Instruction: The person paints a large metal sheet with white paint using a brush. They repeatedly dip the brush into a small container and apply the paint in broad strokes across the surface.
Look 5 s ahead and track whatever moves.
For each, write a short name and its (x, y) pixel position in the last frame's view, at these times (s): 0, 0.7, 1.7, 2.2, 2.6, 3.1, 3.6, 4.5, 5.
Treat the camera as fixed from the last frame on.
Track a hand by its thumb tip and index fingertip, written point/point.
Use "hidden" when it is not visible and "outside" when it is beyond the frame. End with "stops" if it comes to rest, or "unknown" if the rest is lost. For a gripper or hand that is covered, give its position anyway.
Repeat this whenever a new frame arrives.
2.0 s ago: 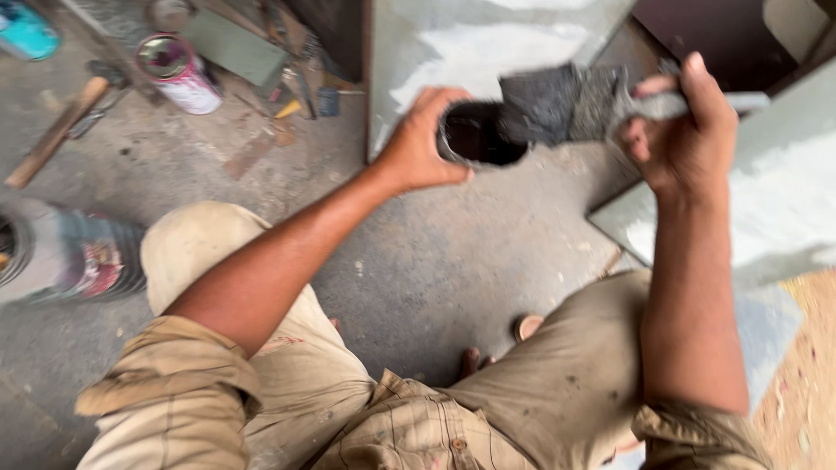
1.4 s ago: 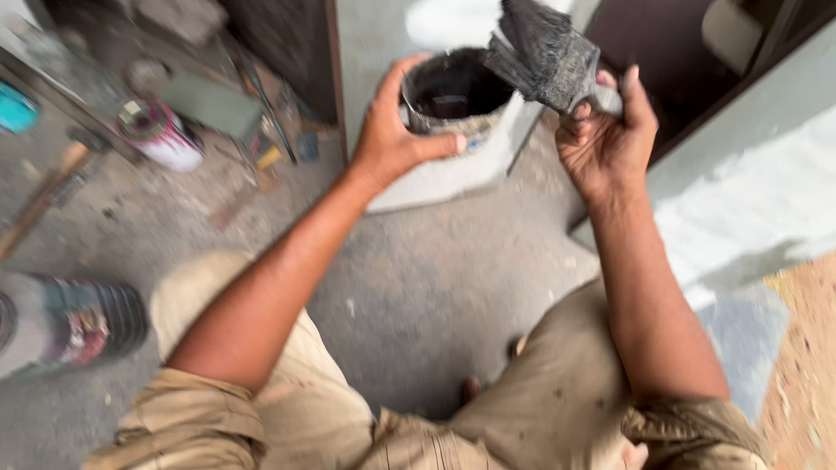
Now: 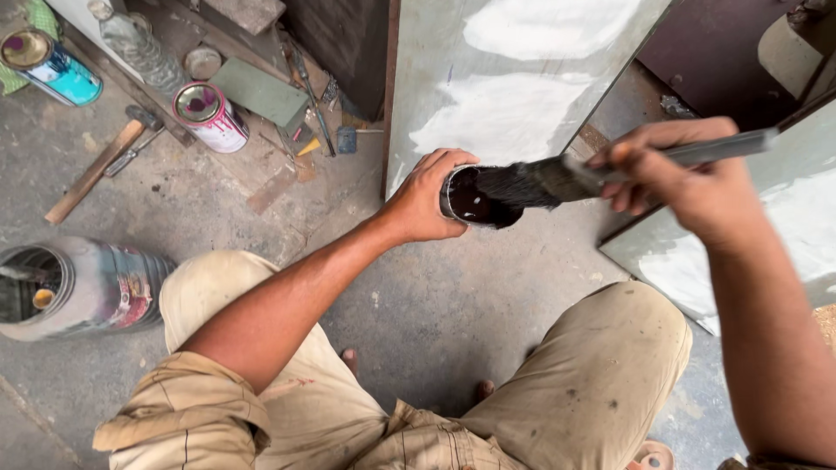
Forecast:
wide paintbrush with grey handle: (594, 174) (580, 141) outside outside outside outside outside outside outside
small black paint container: (481, 198) (488, 179) (505, 126) (466, 289) (456, 299) (444, 311) (444, 311) hidden hidden
left hand: (462, 226)/(476, 160) (470, 215)/(472, 150) (520, 155)/(494, 89) (476, 308)/(467, 267) unknown
right hand: (623, 146)/(606, 160) (611, 120)/(587, 131) outside outside outside outside outside outside outside

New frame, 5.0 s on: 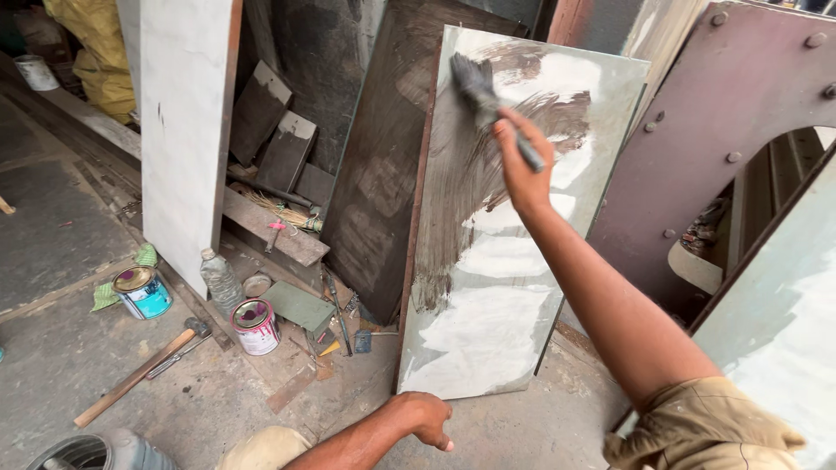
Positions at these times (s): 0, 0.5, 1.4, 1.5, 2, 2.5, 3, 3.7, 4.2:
wide paintbrush with grey handle: (491, 110) (610, 117) (537, 120) (547, 108) (599, 108) (496, 95) (479, 140) (481, 96) (477, 83)
right hand: (514, 115)/(514, 104) (612, 112)/(592, 115) (580, 106)/(563, 106) (589, 99)/(573, 102) (607, 104)/(586, 106) (529, 84)/(514, 82) (499, 122)/(491, 135) (489, 111)/(491, 94) (479, 91)/(481, 75)

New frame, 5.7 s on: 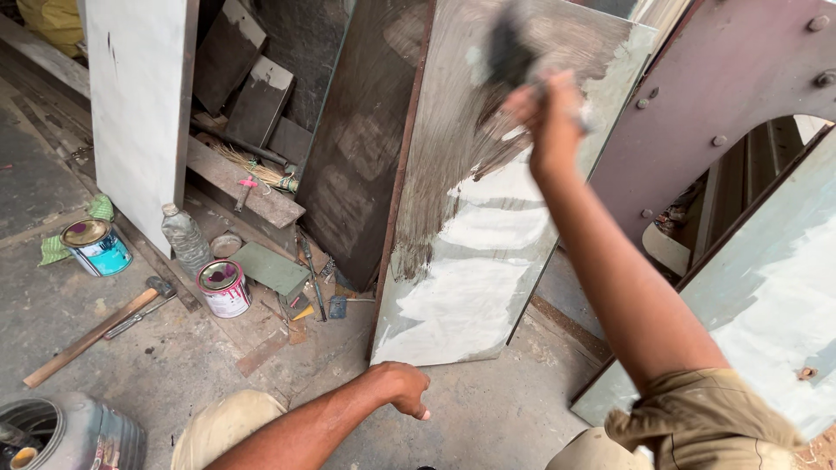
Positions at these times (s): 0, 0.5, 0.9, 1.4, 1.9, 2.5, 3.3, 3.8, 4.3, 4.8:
wide paintbrush with grey handle: (530, 73) (466, 202) (588, 106) (455, 239) (526, 156) (592, 144) (639, 70) (651, 63) (579, 121) (585, 166)
left hand: (425, 419)/(417, 389) (425, 421)/(418, 391) (425, 422)/(419, 389) (427, 428)/(410, 405) (428, 425)/(412, 404) (423, 425)/(416, 394) (417, 395)/(410, 387) (423, 391)/(411, 387) (419, 421)/(419, 395) (424, 424)/(422, 392)
right hand: (547, 78)/(528, 87) (487, 189)/(478, 193) (596, 116)/(578, 121) (470, 246)/(458, 252) (532, 179)/(518, 177) (605, 148)/(591, 147) (632, 71)/(636, 64) (640, 62)/(636, 62) (587, 123)/(585, 118) (574, 181)/(568, 177)

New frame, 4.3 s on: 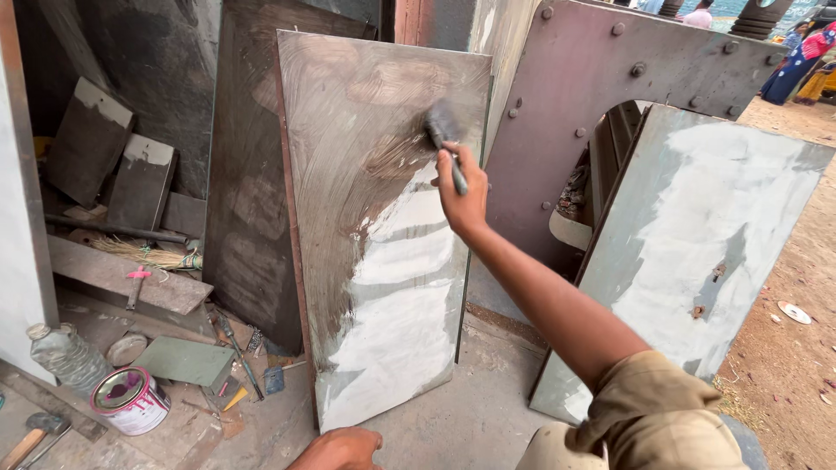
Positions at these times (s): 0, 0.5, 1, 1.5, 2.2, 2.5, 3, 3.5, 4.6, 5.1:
wide paintbrush with grey handle: (448, 146) (466, 185) (431, 227) (445, 211) (458, 191) (402, 203) (445, 168) (430, 220) (414, 281) (418, 275)
left hand: outside/(376, 447) outside/(378, 444) outside/(376, 446) outside/(373, 448) outside/(375, 451) outside/(374, 454) outside/(375, 453) outside/(378, 451) outside outside
right hand: (454, 147)/(453, 143) (459, 200)/(455, 197) (452, 215)/(440, 216) (464, 202)/(450, 201) (488, 178)/(473, 177) (417, 208)/(406, 205) (451, 177)/(441, 181) (445, 219)/(436, 226) (433, 285)/(419, 291) (438, 267)/(424, 270)

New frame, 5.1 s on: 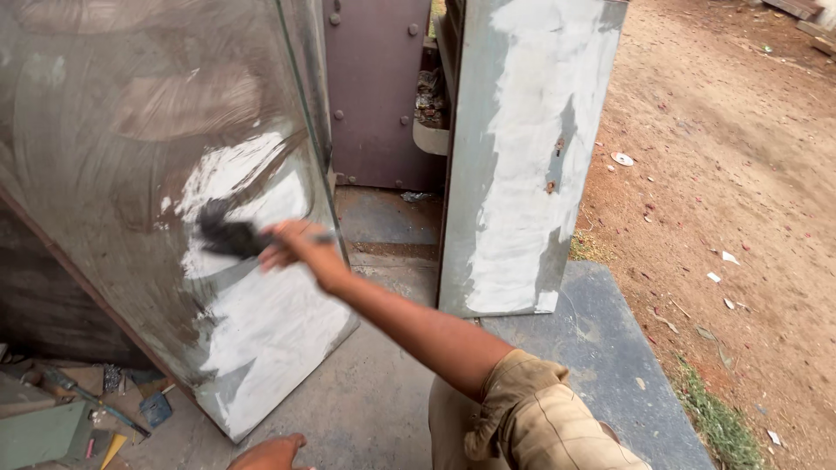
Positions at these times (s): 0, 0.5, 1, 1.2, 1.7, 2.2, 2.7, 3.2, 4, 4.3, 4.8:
wide paintbrush with grey handle: (264, 240) (286, 196) (284, 199) (275, 194) (243, 219) (229, 231) (279, 197) (279, 182) (274, 208) (301, 213) (351, 292)
left hand: (308, 466)/(304, 447) (308, 466)/(297, 441) (316, 457)/(301, 430) (316, 458)/(300, 430) (318, 456)/(302, 428) (317, 456)/(300, 431) (315, 454)/(296, 436) (315, 458)/(298, 432) (315, 451)/(299, 424) outside/(305, 453) outside
right hand: (284, 223)/(271, 231) (305, 196)/(286, 202) (301, 197)/(286, 201) (290, 196)/(276, 199) (270, 195)/(256, 200) (246, 218)/(235, 226) (282, 205)/(270, 203) (305, 171)/(292, 179) (285, 215)/(271, 217) (304, 217)/(296, 219) (354, 281)/(344, 287)

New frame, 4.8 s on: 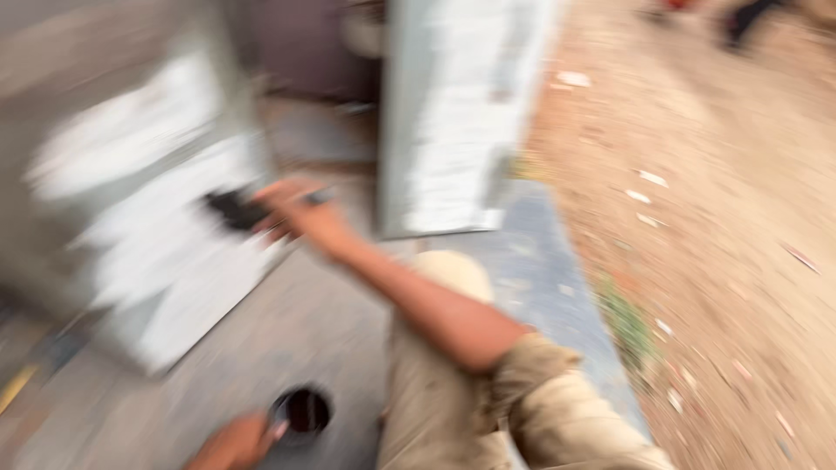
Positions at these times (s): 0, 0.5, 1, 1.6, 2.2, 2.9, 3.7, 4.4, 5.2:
wide paintbrush with grey handle: (268, 206) (269, 228) (285, 242) (257, 278) (243, 282) (255, 242) (231, 197) (203, 178) (212, 185)
small black paint container: (302, 413) (299, 389) (237, 314) (213, 320) (224, 313) (206, 295) (243, 321) (270, 379) (280, 369)
left hand: (288, 421)/(266, 430) (292, 363)/(274, 377) (215, 328)/(206, 348) (201, 325)/(195, 343) (205, 322)/(201, 343) (192, 303)/(189, 324) (234, 324)/(226, 338) (263, 375)/(253, 380) (265, 365)/(257, 369)
right hand: (269, 193)/(260, 201) (286, 211)/(278, 215) (302, 221)/(291, 229) (260, 256)/(256, 267) (241, 268)/(245, 278) (266, 216)/(257, 230) (230, 184)/(227, 185) (207, 165)/(210, 169) (232, 185)/(218, 187)

